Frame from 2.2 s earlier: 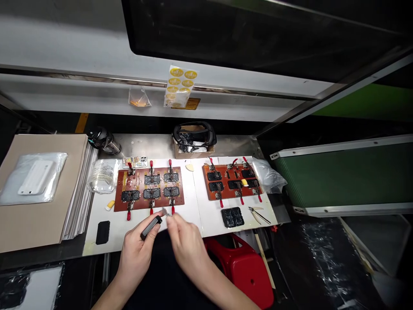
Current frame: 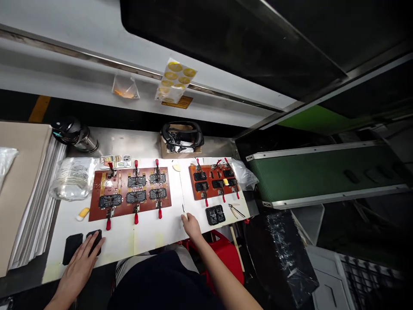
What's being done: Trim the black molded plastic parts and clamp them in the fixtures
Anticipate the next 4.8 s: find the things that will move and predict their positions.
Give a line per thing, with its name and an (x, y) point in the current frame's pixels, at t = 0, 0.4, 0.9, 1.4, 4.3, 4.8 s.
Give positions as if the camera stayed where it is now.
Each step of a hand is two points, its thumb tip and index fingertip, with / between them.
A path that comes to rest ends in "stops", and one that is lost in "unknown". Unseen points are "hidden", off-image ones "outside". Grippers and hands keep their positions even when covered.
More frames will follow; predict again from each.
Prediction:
black molded plastic part: (94, 241) (94, 240) (136, 258) (141, 259) hidden hidden
left hand: (96, 257)/(105, 238) (108, 239)/(92, 229) (134, 259)/(136, 238) unknown
right hand: (182, 215)/(183, 220) (189, 210)/(190, 207) (159, 243)/(158, 243) (149, 264)/(153, 270) unknown

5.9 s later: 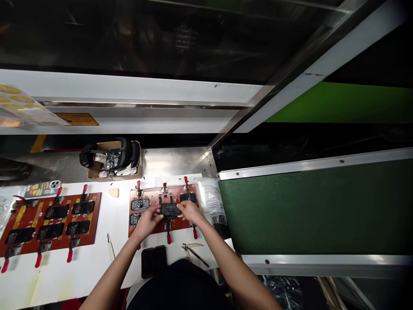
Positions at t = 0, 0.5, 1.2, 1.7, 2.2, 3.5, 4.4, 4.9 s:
black molded plastic part: (170, 209) (165, 202) (166, 201) (166, 200) hidden (165, 201) stops
black molded plastic part: (140, 204) (140, 204) (140, 204) (140, 204) (142, 203) (161, 283) outside (150, 281)
left hand: (162, 215)/(162, 207) (158, 206)/(159, 198) (159, 204)/(161, 194) (156, 206)/(158, 202) (136, 206)/(139, 196) (158, 304)/(164, 277) outside/(144, 286) (151, 299)/(146, 284)
right hand: (176, 206)/(178, 212) (169, 199)/(176, 201) (162, 182)/(166, 183) (162, 179)/(168, 180) (130, 183)/(134, 183) (167, 283)/(176, 291) (193, 268)/(195, 244) (198, 277)/(194, 254)

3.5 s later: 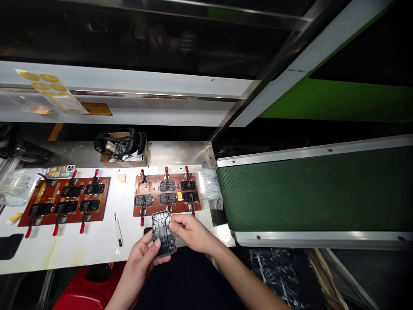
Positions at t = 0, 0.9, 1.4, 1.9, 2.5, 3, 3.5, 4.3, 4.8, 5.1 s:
black molded plastic part: (164, 233) (152, 274) (156, 246) (167, 256) (170, 261) (170, 261) (169, 263) (167, 257) (168, 256) (169, 253)
cream-handled cutting pliers: hidden (187, 233) (186, 233) (167, 251) (172, 255) (173, 255) (169, 256) (169, 256) (171, 254) (173, 232)
left hand: (162, 237)/(166, 226) (161, 268)/(148, 247) (154, 255)/(150, 245) (167, 255)/(167, 246) (175, 262)/(170, 260) (174, 261)/(169, 258) (176, 265)/(172, 261) (172, 268)/(171, 263) (173, 266)/(172, 257) (172, 264)/(173, 254)
right hand: (169, 224)/(176, 234) (192, 243)/(193, 223) (196, 244)/(193, 226) (177, 265)/(175, 250) (179, 270)/(179, 262) (180, 268)/(179, 260) (177, 270)/(179, 256) (173, 270)/(178, 261) (174, 265)/(178, 260) (173, 243)/(173, 235)

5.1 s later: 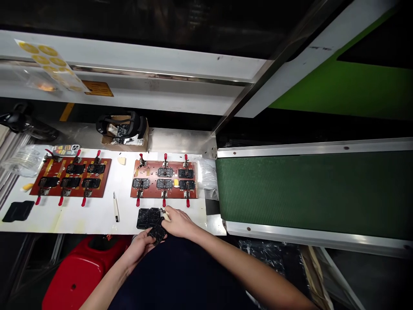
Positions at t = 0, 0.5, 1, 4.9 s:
cream-handled cutting pliers: (165, 214) (159, 226) (180, 206) hidden
left hand: (159, 240)/(162, 232) (159, 244)/(163, 233) (158, 241)/(162, 229) (124, 222)/(142, 218)
right hand: (162, 222)/(164, 216) (156, 235)/(160, 226) (178, 212)/(177, 209) unknown

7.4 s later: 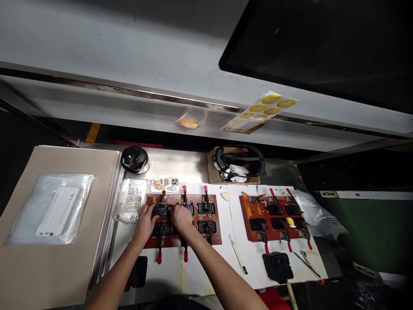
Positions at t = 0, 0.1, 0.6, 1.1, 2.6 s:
black molded plastic part: (161, 210) (162, 209) (162, 208) (162, 208) (212, 253)
black molded plastic part: (206, 226) (206, 226) (206, 226) (206, 226) (239, 288)
red-handled toggle clamp: (163, 197) (167, 195) (165, 191) hidden (213, 232)
left hand: (156, 214)/(158, 203) (156, 213)/(157, 202) (156, 213)/(157, 202) (155, 213)/(156, 203) outside/(253, 300)

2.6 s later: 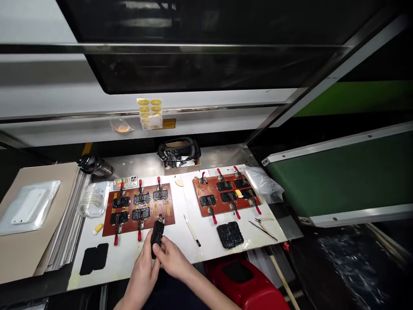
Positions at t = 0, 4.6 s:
white-handled trimming knife: (192, 231) (128, 283)
black molded plastic part: (157, 234) (106, 287)
left hand: (157, 254)/(152, 231) (125, 274)/(131, 265)
right hand: (154, 244)/(154, 247) (117, 289)/(123, 298)

